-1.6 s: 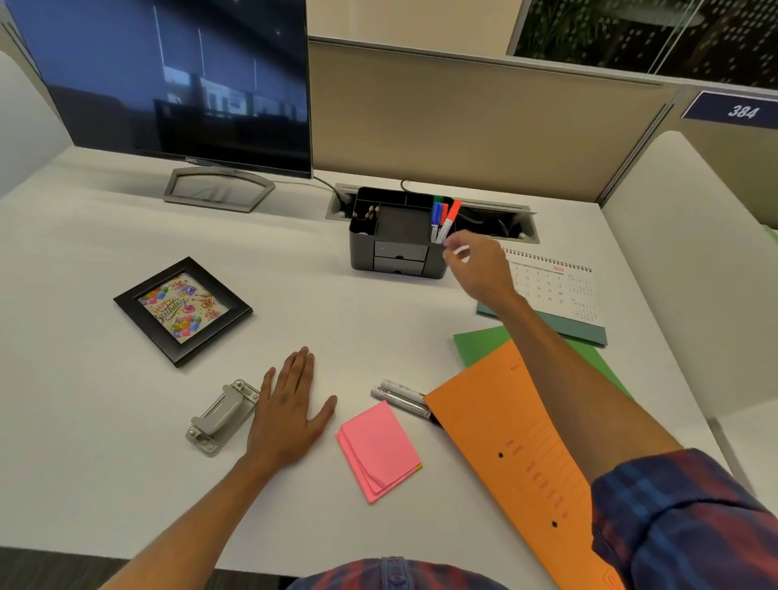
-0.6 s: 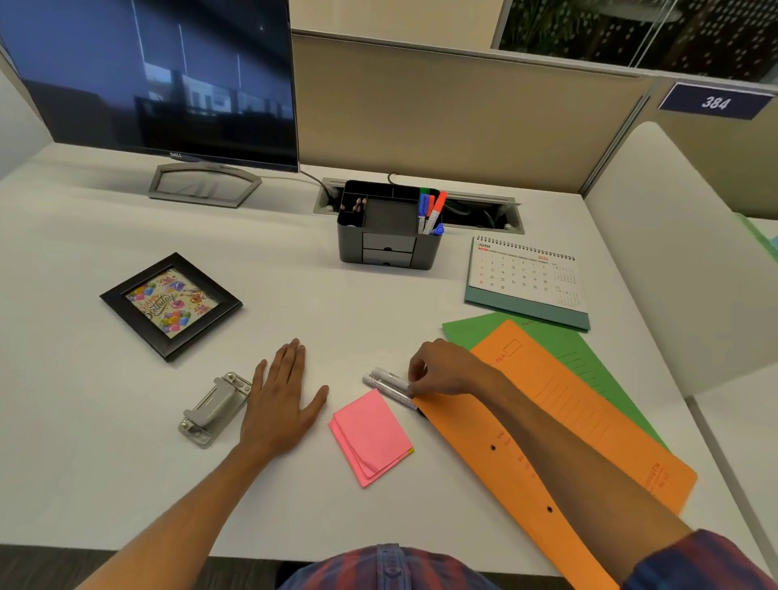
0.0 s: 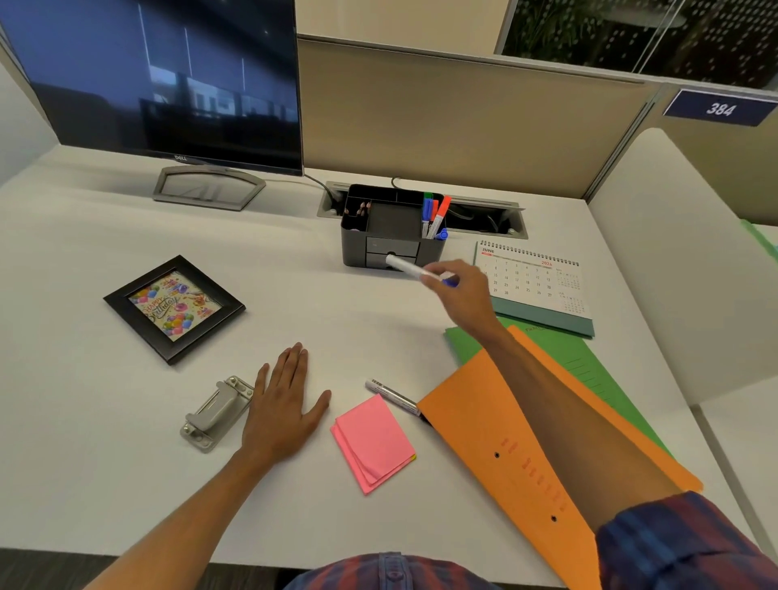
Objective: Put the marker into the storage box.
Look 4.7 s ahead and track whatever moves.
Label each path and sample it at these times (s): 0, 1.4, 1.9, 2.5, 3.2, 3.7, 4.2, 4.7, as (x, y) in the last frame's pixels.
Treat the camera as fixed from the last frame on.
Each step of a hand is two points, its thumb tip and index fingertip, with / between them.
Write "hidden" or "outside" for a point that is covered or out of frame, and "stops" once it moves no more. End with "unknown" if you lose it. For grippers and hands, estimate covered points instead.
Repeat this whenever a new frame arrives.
white marker with blue cap: (421, 271) (437, 226) (437, 226) (437, 226) hidden hidden hidden hidden
white marker with black cap: (397, 399) (397, 399) (397, 399) (391, 334) (456, 208) (439, 214) (438, 221) (437, 229)
right hand: (425, 276)/(424, 272) (422, 276)/(421, 270) (402, 383)/(409, 379) (398, 345)/(399, 345) (457, 200)/(473, 183) (438, 201)/(449, 187) (427, 226)/(436, 212) (412, 274)/(416, 245)

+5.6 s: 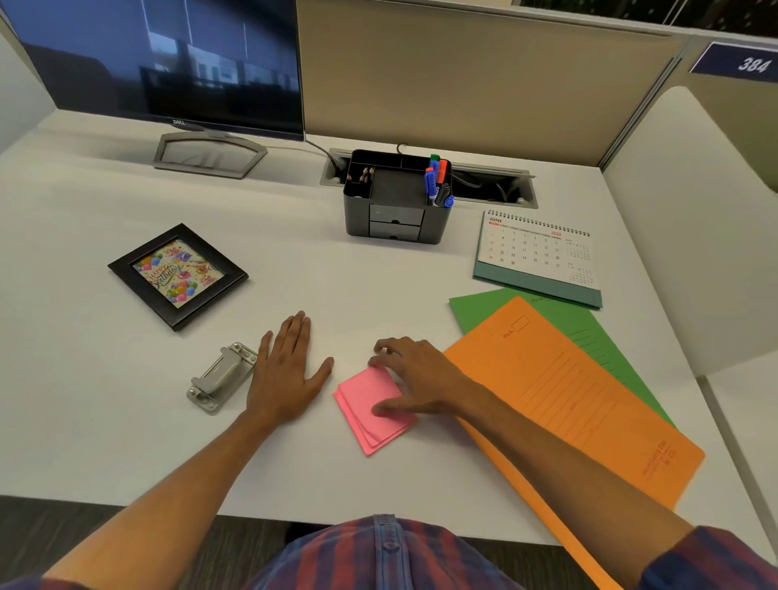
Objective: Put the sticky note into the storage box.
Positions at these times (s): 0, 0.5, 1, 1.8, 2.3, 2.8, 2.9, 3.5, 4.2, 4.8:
pink sticky note pad: (374, 404) (382, 360) (418, 205) (420, 130) (420, 144) (415, 159) stops
pink sticky note pad: (359, 433) (359, 433) (359, 433) (359, 433) (359, 433) (359, 433) (359, 433) (359, 433) (373, 411) (382, 393)
right hand: (372, 408)/(371, 363) (378, 345)/(382, 332) (439, 202)/(442, 189) (445, 121)/(446, 116) (445, 136)/(442, 132) (438, 142)/(436, 137) (434, 144)/(434, 137) (402, 250)/(401, 243) (374, 407)/(380, 370) (384, 386)/(386, 363)

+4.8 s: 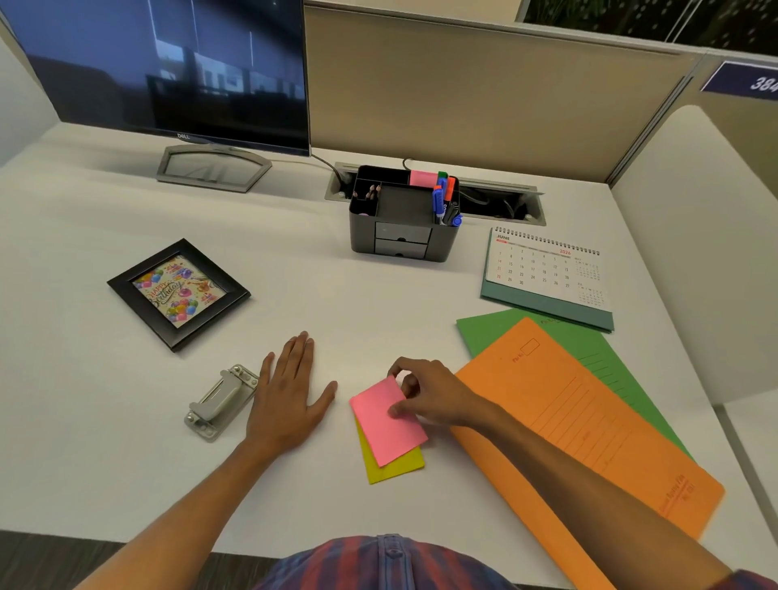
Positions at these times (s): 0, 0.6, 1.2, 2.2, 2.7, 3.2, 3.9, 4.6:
pink sticky note pad: (388, 421) (406, 302) (444, 128) (423, 182) stops
yellow sticky note pad: (389, 462) (389, 462) (389, 462) (389, 462) (389, 462) (389, 462) (390, 428) (425, 247)
right hand: (390, 414)/(392, 389) (434, 297)/(427, 281) (470, 121)/(460, 116) (460, 164)/(465, 157) (432, 212)/(429, 204) (399, 355)/(393, 337) (384, 429)/(388, 390) (444, 229)/(435, 220)

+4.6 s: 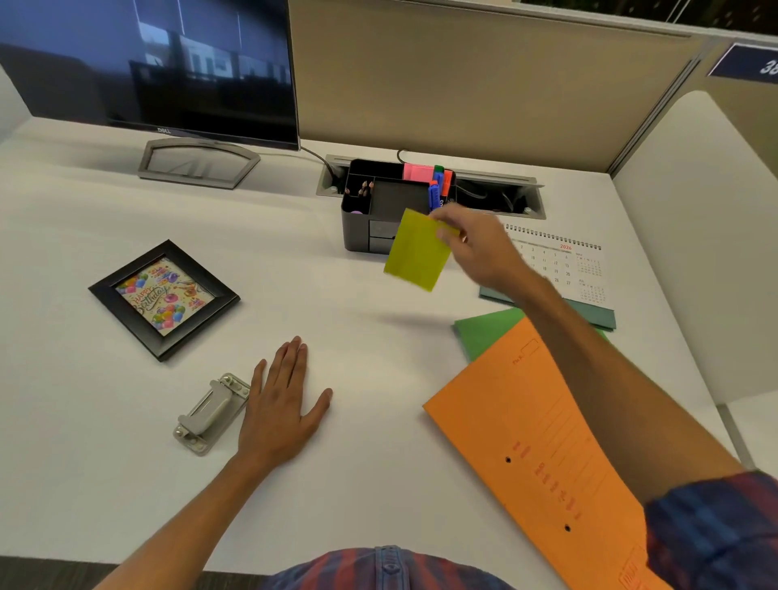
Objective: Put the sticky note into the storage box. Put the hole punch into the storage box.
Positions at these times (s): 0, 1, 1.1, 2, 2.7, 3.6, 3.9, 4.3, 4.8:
yellow sticky note pad: (421, 249) (434, 143) (432, 149) (421, 176) stops
gray metal hole punch: (212, 412) (212, 412) (212, 412) (212, 412) (212, 412) (206, 415) (209, 414) (228, 385) (268, 331)
left hand: (324, 390)/(301, 345) (325, 389)/(302, 345) (324, 389)/(302, 344) (325, 388)/(302, 347) (324, 391)/(310, 359) (328, 394)/(291, 355) (287, 422)/(271, 393) (322, 394)/(295, 363) (326, 388)/(300, 345)
right hand: (440, 229)/(430, 219) (454, 125)/(449, 116) (450, 130)/(445, 121) (390, 213)/(385, 204) (256, 351)/(255, 342) (202, 390)/(237, 386) (204, 389)/(236, 387) (212, 370)/(235, 345) (262, 324)/(275, 307)

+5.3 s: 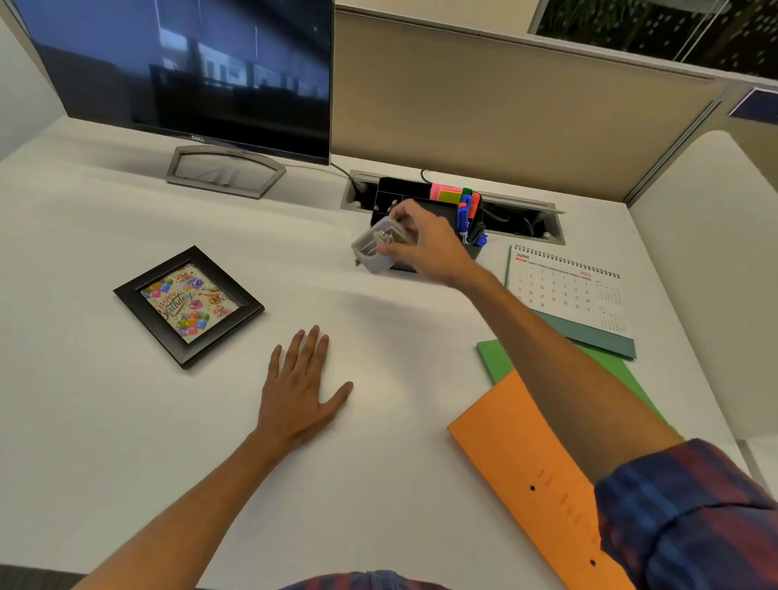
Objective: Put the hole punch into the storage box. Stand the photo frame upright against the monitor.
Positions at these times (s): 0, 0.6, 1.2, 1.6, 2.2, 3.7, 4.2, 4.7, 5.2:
gray metal hole punch: (382, 243) (414, 157) (414, 160) (407, 162) (404, 178) (404, 188) stops
left hand: (346, 381)/(323, 336) (346, 381)/(324, 335) (346, 379)/(324, 335) (346, 380)/(324, 335) (347, 379)/(324, 335) (320, 373)/(313, 356) (210, 373)/(212, 370) (170, 332)/(145, 339) (187, 335)/(167, 336)
right hand: (377, 250)/(388, 223) (415, 156)/(420, 130) (412, 157)/(418, 133) (405, 159)/(406, 133) (405, 185)/(402, 164) (385, 253)/(389, 239) (329, 322)/(332, 307) (248, 311)/(262, 306) (246, 296)/(256, 293)

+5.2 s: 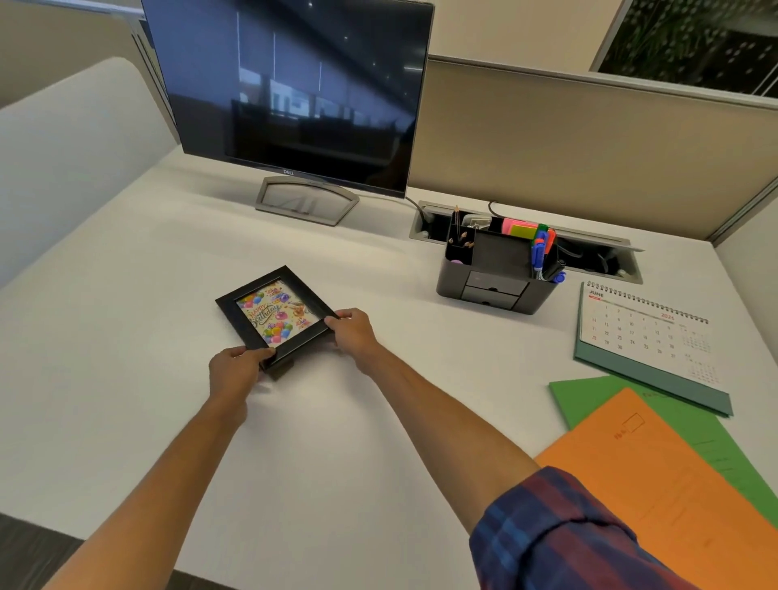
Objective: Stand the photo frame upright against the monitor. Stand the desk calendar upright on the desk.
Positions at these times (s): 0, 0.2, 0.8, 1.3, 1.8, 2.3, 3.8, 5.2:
black photo frame: (277, 316) (276, 295) (285, 278) (293, 271) (277, 248) (276, 228) stops
left hand: (272, 353)/(253, 351) (272, 347)/(256, 334) (287, 332)/(272, 291) (299, 321)/(284, 288) (285, 297)/(271, 270) (284, 278)/(271, 251) (316, 355)/(293, 331) (581, 382)/(564, 347)
right hand: (325, 318)/(333, 316) (332, 313)/(336, 309) (343, 308)/(349, 302) (318, 324)/(346, 284) (318, 340)/(327, 303) (319, 340)/(326, 305) (408, 369)/(411, 347) (699, 403)/(727, 400)

